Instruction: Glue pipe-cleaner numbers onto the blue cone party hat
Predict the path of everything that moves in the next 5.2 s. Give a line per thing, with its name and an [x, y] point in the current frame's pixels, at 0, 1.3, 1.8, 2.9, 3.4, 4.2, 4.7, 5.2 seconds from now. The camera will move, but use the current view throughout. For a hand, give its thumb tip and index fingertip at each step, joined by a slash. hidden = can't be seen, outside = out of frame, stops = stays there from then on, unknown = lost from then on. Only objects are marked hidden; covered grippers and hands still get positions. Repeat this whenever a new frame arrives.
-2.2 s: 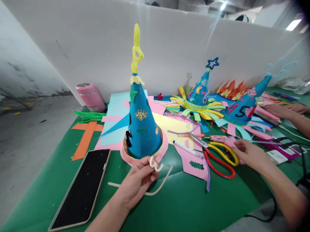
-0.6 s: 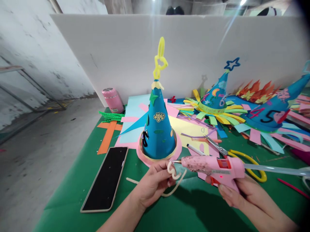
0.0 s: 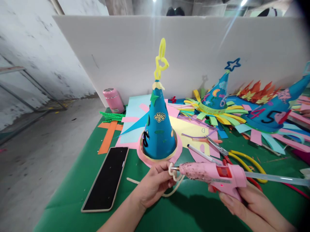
pink hot glue gun: [218, 175] [221, 174] [221, 182] [223, 180] [222, 181] [221, 180] [227, 182] [223, 182]
right hand: [220, 196]/[211, 183] [223, 193]/[215, 185] [224, 203]/[217, 195] [226, 204]/[219, 196] [226, 205]/[219, 197] [226, 203]/[218, 196] [230, 203]/[223, 199] [228, 206]/[220, 196]

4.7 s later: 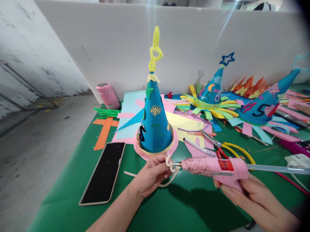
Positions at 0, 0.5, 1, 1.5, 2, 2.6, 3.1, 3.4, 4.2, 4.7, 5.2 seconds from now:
pink hot glue gun: [219, 169] [217, 170] [218, 169] [218, 169] [219, 171] [220, 173] [221, 175] [221, 173] [224, 177] [228, 174] [223, 177]
right hand: [222, 187]/[216, 185] [220, 191]/[213, 182] [222, 190]/[211, 175] [222, 190]/[211, 175] [224, 192]/[214, 180] [225, 194]/[211, 174] [226, 197]/[215, 183] [225, 195]/[214, 181] [229, 199]/[220, 187] [231, 195]/[223, 182] [231, 203]/[218, 186]

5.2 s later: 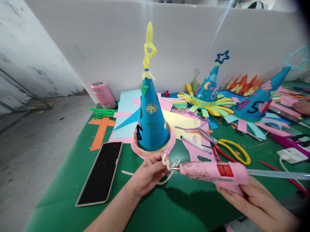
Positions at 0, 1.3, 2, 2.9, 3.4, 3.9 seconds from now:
pink hot glue gun: [218, 173] [222, 170] [240, 147] [241, 142] stops
cream pipe-cleaner number 3: [167, 162] [167, 163] [169, 162] [168, 162] [162, 155] [146, 150]
left hand: [168, 161]/[167, 168] [168, 161]/[167, 167] [170, 161]/[168, 167] [170, 162]/[167, 166] [164, 156]/[161, 161] [149, 152]/[147, 155]
right hand: [226, 197]/[214, 182] [228, 191]/[217, 178] [241, 162]/[241, 167] unknown

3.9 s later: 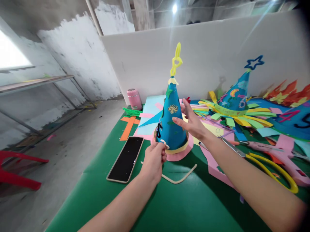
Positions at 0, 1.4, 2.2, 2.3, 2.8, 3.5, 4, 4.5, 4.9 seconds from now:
cream pipe-cleaner number 3: [165, 144] [167, 131] [169, 134] stops
left hand: [167, 147]/[165, 148] [168, 136]/[166, 141] [165, 137]/[153, 127] [166, 138]/[152, 126] [166, 137]/[153, 127] [165, 138]/[154, 129] [164, 142]/[156, 129] stops
right hand: [173, 119]/[183, 97] [170, 128]/[178, 99] [169, 133]/[182, 102] [169, 133]/[182, 102] [168, 132]/[183, 102] [168, 130]/[184, 102] [169, 137]/[185, 107] stops

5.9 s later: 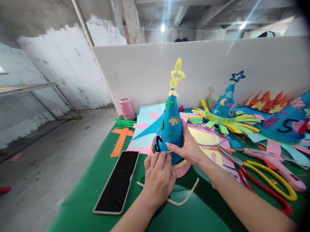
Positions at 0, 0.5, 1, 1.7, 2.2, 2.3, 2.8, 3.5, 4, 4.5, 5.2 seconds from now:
cream pipe-cleaner number 3: [169, 149] [168, 148] [168, 148] [168, 148] [168, 148] [168, 148] [160, 148] [163, 149] stops
long cream pipe cleaner: [177, 204] [177, 204] [177, 204] [177, 204] [177, 204] [177, 204] [177, 204] [177, 204] [176, 188] [200, 177] [210, 188]
left hand: [171, 165]/[172, 154] [171, 167]/[172, 155] [171, 167]/[172, 155] [170, 166]/[171, 163] [156, 157]/[153, 148] [157, 157]/[153, 147] [154, 154]/[151, 144] [176, 182]/[180, 185] [174, 191]/[176, 196] [196, 180]/[198, 194] [193, 197]/[202, 192]
right hand: [169, 145]/[182, 117] [168, 144]/[181, 117] [168, 144]/[181, 117] [177, 135]/[187, 116] [192, 147]/[193, 132] [190, 150]/[191, 133] [195, 152]/[192, 135] [197, 174]/[192, 172] [197, 178]/[197, 185] [205, 183]/[201, 190] [229, 150]/[224, 148]

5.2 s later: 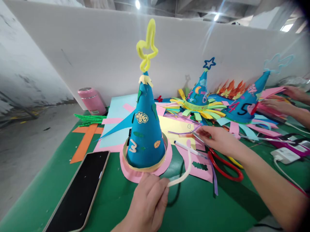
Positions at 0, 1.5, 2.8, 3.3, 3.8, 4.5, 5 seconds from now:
long cream pipe cleaner: [180, 180] [193, 155] [189, 129] [189, 129] [189, 129] hidden hidden
long purple pipe cleaner: [183, 133] [184, 134] [200, 109] [229, 103] [238, 129] [172, 190] [187, 218]
short purple pipe cleaner: [215, 182] [215, 182] [230, 197] [171, 150] [175, 144] stops
left hand: [165, 192]/[173, 185] [188, 160]/[187, 158] [225, 206]/[221, 205] [188, 146]/[193, 141] [203, 162]/[199, 150] [198, 194]/[204, 193] [205, 208]/[213, 198]
right hand: [200, 137]/[196, 136] [202, 145]/[197, 144] [202, 90]/[206, 86] [242, 80]/[245, 76] [249, 97]/[249, 92] [165, 131]/[162, 127] [258, 110]/[260, 103]

